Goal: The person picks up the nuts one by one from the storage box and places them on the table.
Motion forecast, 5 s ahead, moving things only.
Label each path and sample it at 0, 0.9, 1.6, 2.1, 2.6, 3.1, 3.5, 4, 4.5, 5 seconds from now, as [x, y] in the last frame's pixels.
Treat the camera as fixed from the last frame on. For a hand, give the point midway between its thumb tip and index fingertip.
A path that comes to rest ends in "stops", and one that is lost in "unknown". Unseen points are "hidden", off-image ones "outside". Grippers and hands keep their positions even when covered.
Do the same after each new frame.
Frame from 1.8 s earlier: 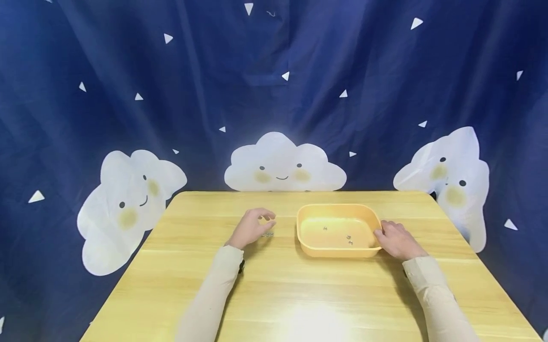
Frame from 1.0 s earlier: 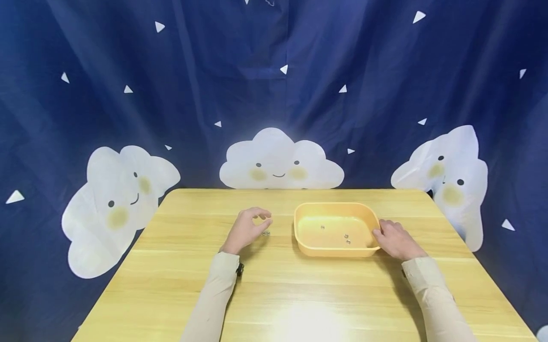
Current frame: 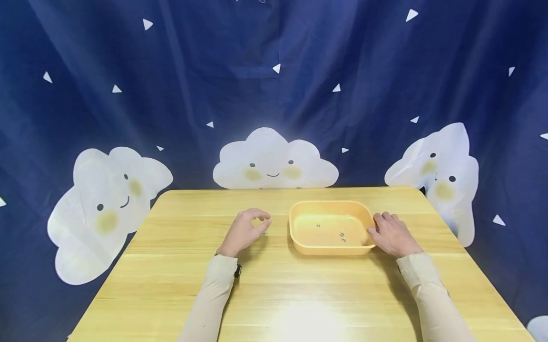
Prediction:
left hand: [269, 221] [272, 223] [293, 214] [330, 218] [339, 226] [338, 231] [343, 235] stops

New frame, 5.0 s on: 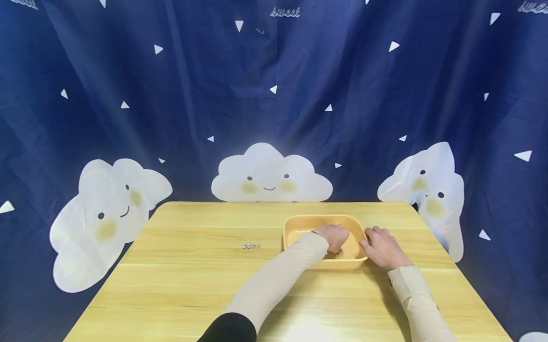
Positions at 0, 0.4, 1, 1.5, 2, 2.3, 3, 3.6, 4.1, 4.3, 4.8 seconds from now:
left hand: [337, 249] [339, 249] [338, 250] [334, 247] [323, 244] [317, 243] [298, 239] [286, 234] [279, 234] [274, 235] [257, 238]

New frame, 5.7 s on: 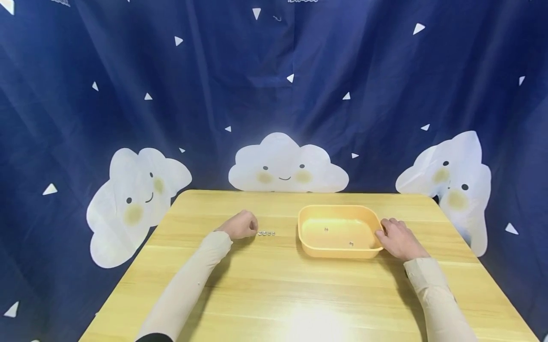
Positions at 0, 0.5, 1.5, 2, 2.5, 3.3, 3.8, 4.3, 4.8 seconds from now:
left hand: [254, 234] [254, 235] [254, 235] [257, 224] [283, 212] [336, 227] [351, 241] [354, 248] [353, 250]

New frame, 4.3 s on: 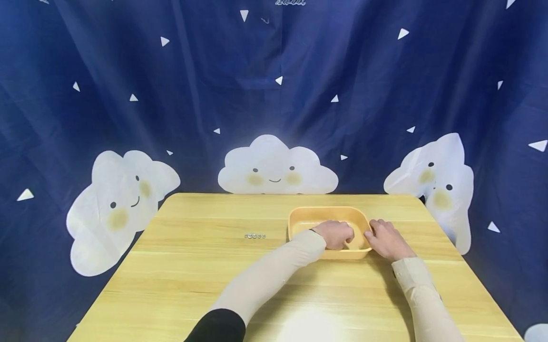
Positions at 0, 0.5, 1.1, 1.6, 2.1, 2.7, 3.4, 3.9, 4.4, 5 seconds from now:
left hand: [344, 249] [343, 251] [340, 249] [335, 246] [335, 249] [336, 249] [333, 248] [331, 248] [327, 249] [311, 241]

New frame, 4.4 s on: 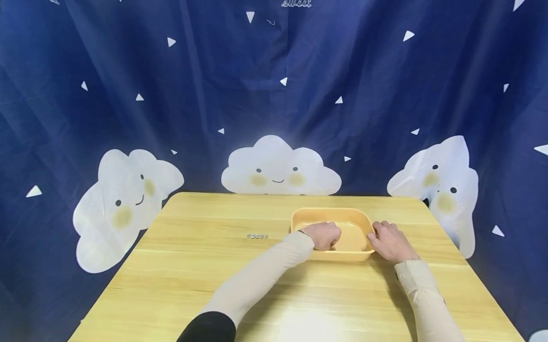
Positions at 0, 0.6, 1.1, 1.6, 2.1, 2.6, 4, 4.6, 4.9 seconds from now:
left hand: [330, 250] [314, 242] [303, 235] [294, 228] [280, 223] [255, 224] [237, 236] [242, 239] [243, 237]

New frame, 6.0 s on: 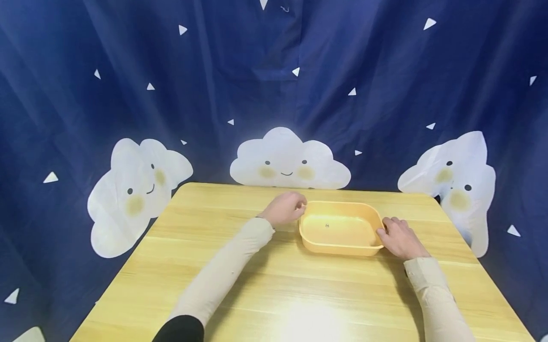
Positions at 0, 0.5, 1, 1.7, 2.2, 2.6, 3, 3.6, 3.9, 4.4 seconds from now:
left hand: [304, 208] [333, 222] [329, 223] [330, 239] [360, 244] [360, 245] [353, 246] [353, 244] stops

